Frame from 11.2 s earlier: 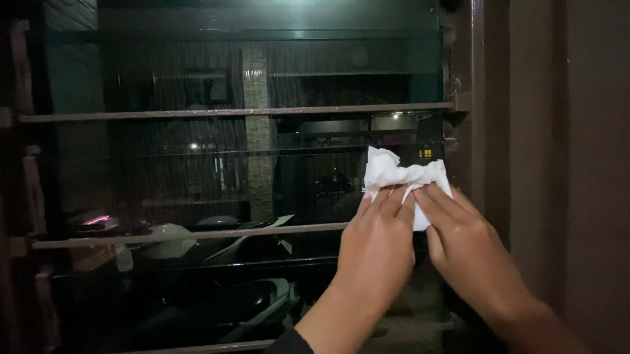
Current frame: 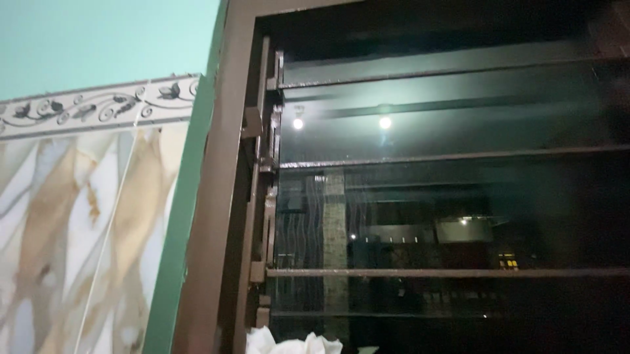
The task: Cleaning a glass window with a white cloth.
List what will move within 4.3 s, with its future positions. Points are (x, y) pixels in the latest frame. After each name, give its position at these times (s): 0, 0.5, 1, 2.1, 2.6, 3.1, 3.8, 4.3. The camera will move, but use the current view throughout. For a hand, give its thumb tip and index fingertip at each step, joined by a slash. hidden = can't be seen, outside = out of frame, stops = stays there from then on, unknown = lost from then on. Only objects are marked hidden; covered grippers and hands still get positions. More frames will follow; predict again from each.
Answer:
white cloth: hidden hidden (366, 328) (420, 301) (436, 288) (437, 290) (470, 347) outside

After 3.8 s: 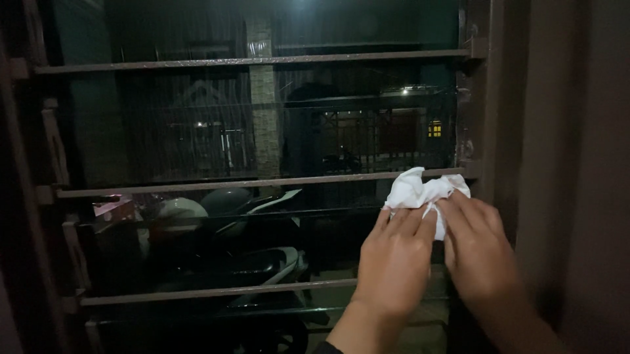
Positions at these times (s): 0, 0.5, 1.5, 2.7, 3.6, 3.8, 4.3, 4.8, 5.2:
white cloth: (427, 193) (426, 204) (406, 225) (375, 271) (403, 267) (407, 264) (413, 244) (426, 235) (441, 239)
left hand: (423, 240)/(430, 210) (423, 244)/(423, 207) (418, 269)/(404, 232) (378, 324)/(378, 277) (414, 312)/(414, 274) (418, 308)/(420, 272) (421, 289)/(427, 252) (432, 281)/(441, 248) (442, 279)/(453, 250)
right hand: (447, 235)/(439, 202) (441, 242)/(435, 209) (422, 269)/(417, 231) (417, 310)/(392, 281) (448, 307)/(427, 267) (450, 299)/(430, 263) (452, 289)/(433, 245) (477, 292)/(447, 242) (490, 282)/(464, 241)

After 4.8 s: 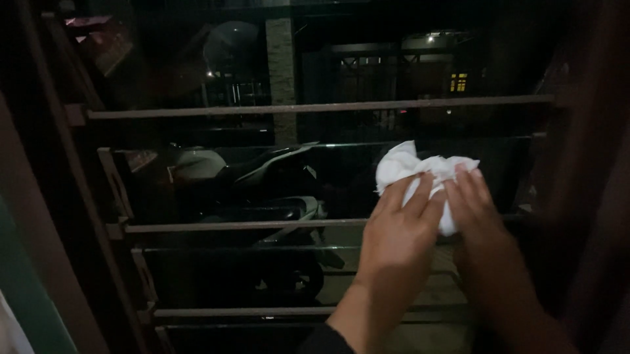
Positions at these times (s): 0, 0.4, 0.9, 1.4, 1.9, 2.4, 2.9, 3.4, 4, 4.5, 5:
white cloth: (427, 177) (444, 181) (443, 169) (438, 125) (450, 130) (450, 106) (447, 106) (428, 107) (394, 109) (339, 113) (354, 108)
left hand: (423, 223)/(438, 191) (435, 221)/(452, 194) (440, 202)/(459, 176) (427, 148)/(438, 127) (419, 132)/(432, 118) (420, 128)/(429, 112) (418, 128)/(433, 107) (395, 129)/(414, 107) (364, 138)/(384, 110) (318, 155)/(325, 117) (329, 154)/(341, 108)
right hand: (471, 236)/(449, 185) (487, 228)/(469, 185) (478, 200)/(470, 163) (471, 168)/(453, 118) (472, 152)/(453, 109) (480, 140)/(468, 89) (449, 145)/(457, 95) (428, 150)/(434, 92) (400, 150)/(399, 98) (343, 154)/(339, 109) (365, 155)/(357, 107)

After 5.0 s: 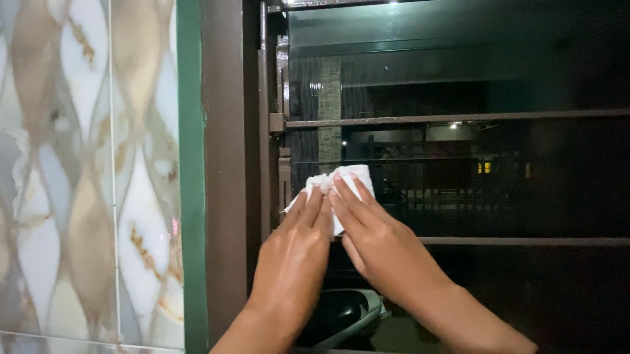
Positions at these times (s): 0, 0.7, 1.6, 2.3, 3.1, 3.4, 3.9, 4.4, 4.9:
white cloth: (333, 194) (387, 187) (443, 181) (466, 109) (456, 121) (461, 125) (437, 131) (411, 141) (379, 147)
left hand: (312, 238)/(321, 194) (369, 225)/(383, 183) (428, 209)/(439, 174) (437, 140)/(455, 120) (439, 151)/(448, 132) (446, 151)/(454, 142) (415, 155)/(427, 142) (385, 167)/(401, 147) (352, 172)/(369, 154)
right hand: (348, 239)/(334, 193) (415, 229)/(397, 179) (467, 216)/(451, 175) (498, 154)/(480, 113) (476, 163)/(458, 126) (481, 159)/(467, 128) (456, 162)/(440, 131) (430, 177)/(414, 145) (397, 186)/(382, 154)

